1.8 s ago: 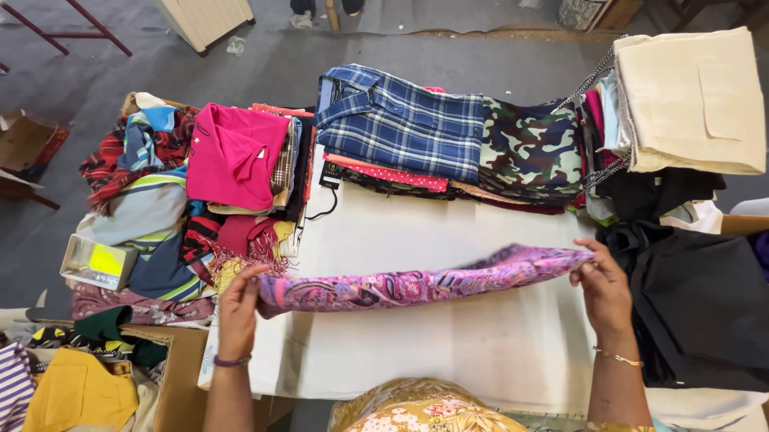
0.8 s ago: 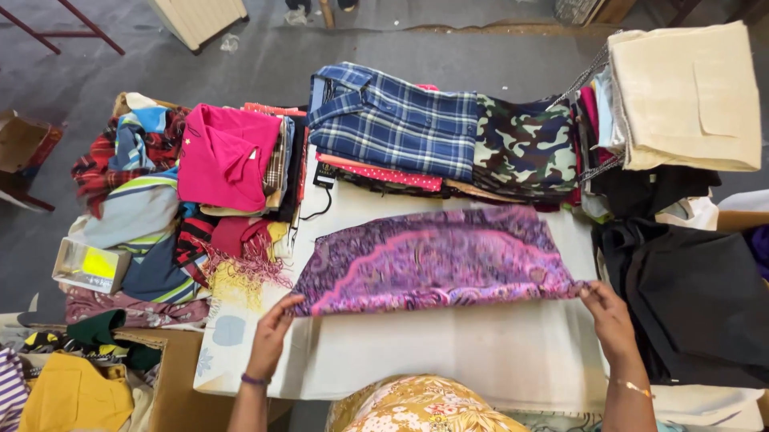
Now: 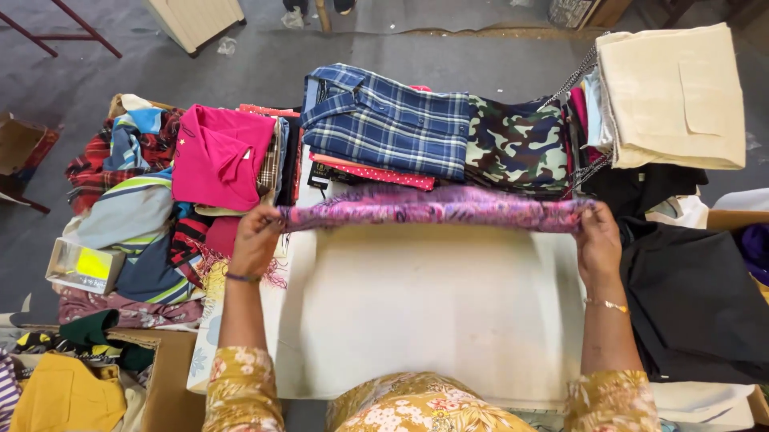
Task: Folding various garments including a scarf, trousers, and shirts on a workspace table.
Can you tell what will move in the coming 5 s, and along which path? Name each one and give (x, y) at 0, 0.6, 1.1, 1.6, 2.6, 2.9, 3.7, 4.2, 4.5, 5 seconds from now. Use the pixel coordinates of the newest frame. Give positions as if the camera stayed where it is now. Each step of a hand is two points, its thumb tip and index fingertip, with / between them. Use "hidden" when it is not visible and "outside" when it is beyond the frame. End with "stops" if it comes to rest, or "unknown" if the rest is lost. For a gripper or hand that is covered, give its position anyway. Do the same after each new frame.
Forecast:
purple paisley scarf: (430, 211) (421, 306) (416, 296) (414, 297) (411, 270) (413, 271) (357, 272) (354, 264) (346, 267) (316, 256)
left hand: (282, 225)/(279, 216) (306, 326)/(309, 320) (318, 291)/(306, 280) (330, 296)/(328, 271) (318, 298)/(318, 285) (304, 304)/(302, 285) (310, 266)/(330, 265) (331, 268)/(316, 249) (378, 310)/(356, 271) (352, 286)/(359, 273)
right hand: (584, 212)/(577, 211) (548, 301)/(542, 302) (520, 271)/(530, 254) (494, 272)/(484, 256) (528, 292)/(521, 278) (526, 289)/(528, 281) (346, 291)/(337, 257) (407, 279)/(422, 262) (406, 282)/(406, 270) (350, 262)/(352, 237)

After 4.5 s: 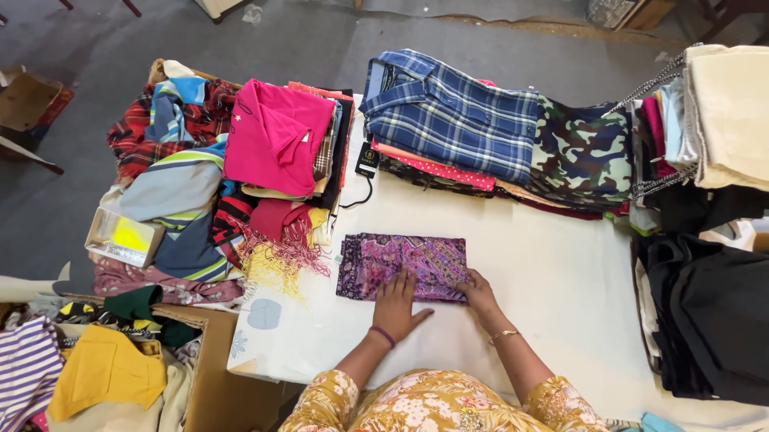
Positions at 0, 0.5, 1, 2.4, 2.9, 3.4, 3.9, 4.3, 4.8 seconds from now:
purple paisley scarf: (404, 266) (386, 255) (412, 289) (405, 284) (290, 282) (284, 278) (302, 279) stops
left hand: (432, 312)/(410, 270) (407, 285)/(412, 273) (381, 267)/(395, 259) (387, 294)/(366, 252) (273, 285)/(252, 252) (315, 265)/(292, 246) (291, 152)/(255, 147) (312, 100)/(314, 91) (318, 112)/(298, 95)
right hand: (457, 284)/(455, 271) (420, 264)/(420, 238) (449, 268)/(429, 257) (438, 295)/(449, 260) (465, 299)/(467, 285) stops

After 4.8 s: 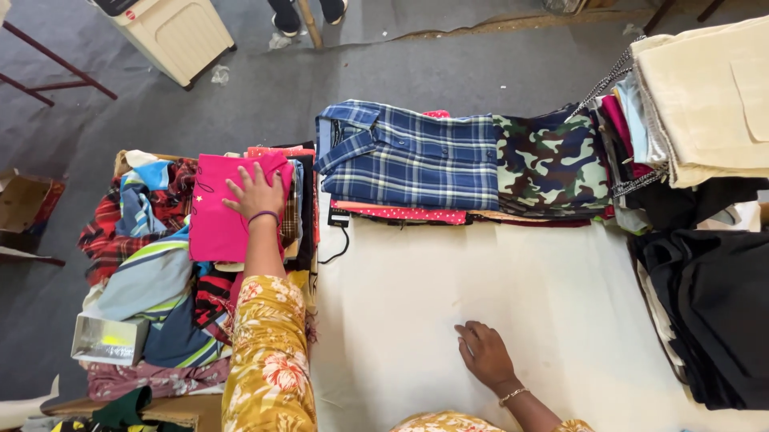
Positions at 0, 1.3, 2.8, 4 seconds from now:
beige long-sleeved shirt: hidden outside (374, 388) (491, 425)
left hand: (277, 174)/(255, 161) outside (459, 384)/(452, 346) outside
right hand: (460, 340)/(458, 327) (461, 336)/(458, 324) (501, 310)/(494, 302) (506, 332)/(493, 318)

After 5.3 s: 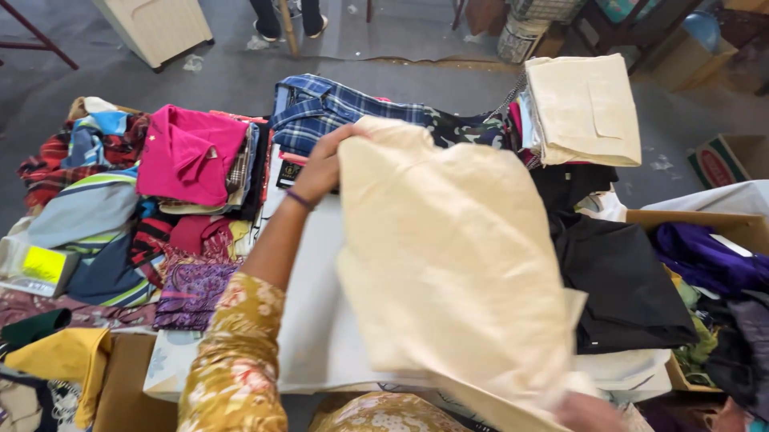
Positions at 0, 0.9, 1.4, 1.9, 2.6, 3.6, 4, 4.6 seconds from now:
beige long-sleeved shirt: (451, 264) (390, 285) (394, 294) (381, 290) (392, 290) (397, 287) (386, 276) (389, 287)
left hand: (363, 149)/(370, 140) (341, 354)/(347, 318) (272, 361)/(269, 342) (262, 333)/(266, 332) (245, 316)/(245, 317) (256, 237)/(245, 234) (286, 234)/(275, 220) (342, 203)/(336, 200)

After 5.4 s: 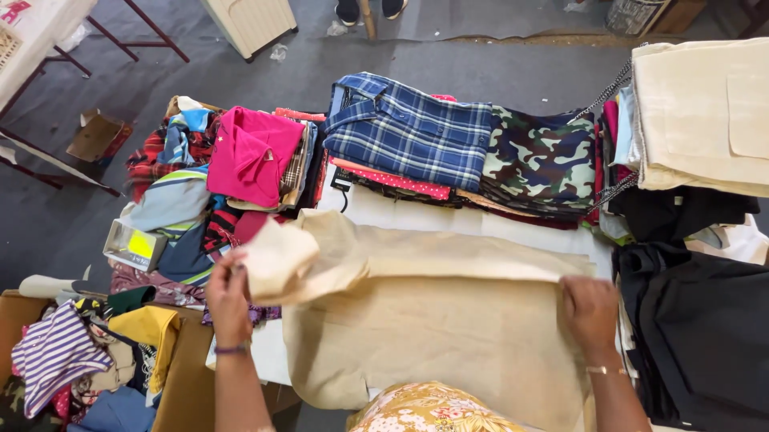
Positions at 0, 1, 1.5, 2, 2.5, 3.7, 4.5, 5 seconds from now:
left hand: (245, 267)/(246, 256) (318, 263)/(303, 263) (303, 269)/(295, 264) (330, 248)/(321, 230) (320, 299)/(306, 282) (346, 305)/(346, 276) (331, 245)/(335, 240) (345, 241)/(345, 229)
right hand: (565, 285)/(565, 282) (511, 296)/(524, 272) (510, 298)/(523, 276) (501, 285)/(519, 261) (512, 280)/(535, 260) (439, 378)/(432, 356) (541, 305)/(559, 286) (523, 281)/(535, 261)

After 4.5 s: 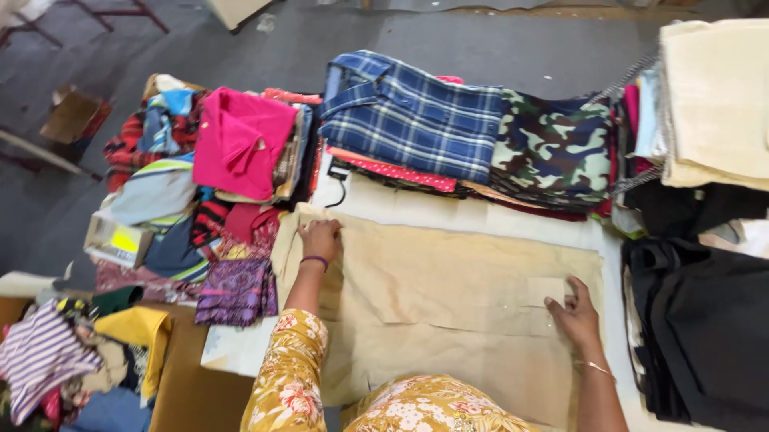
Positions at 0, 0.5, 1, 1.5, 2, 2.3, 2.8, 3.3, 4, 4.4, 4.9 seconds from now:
beige long-sleeved shirt: (442, 310) (439, 305) (437, 307) (441, 308) (446, 308) (445, 313) (435, 319) (435, 320) (434, 292) (447, 271) (441, 275)
left hand: (335, 233)/(339, 228) (349, 230)/(350, 217) (357, 229)/(351, 207) (388, 232)/(379, 210) (307, 349)/(280, 332) (315, 387)/(295, 374) (315, 387)/(321, 375) outside/(301, 402) (262, 258)/(254, 217) (302, 232)/(291, 221) (283, 294)/(281, 295)
right hand: (551, 297)/(570, 278) (535, 274)/(548, 254) (524, 266)/(549, 245) (525, 264)/(549, 244) (500, 339)/(511, 307) (486, 370)/(491, 342) (440, 419)/(456, 371) (465, 390)/(464, 355) (596, 335)/(601, 327) (572, 287)/(586, 279) (583, 299)/(589, 297)

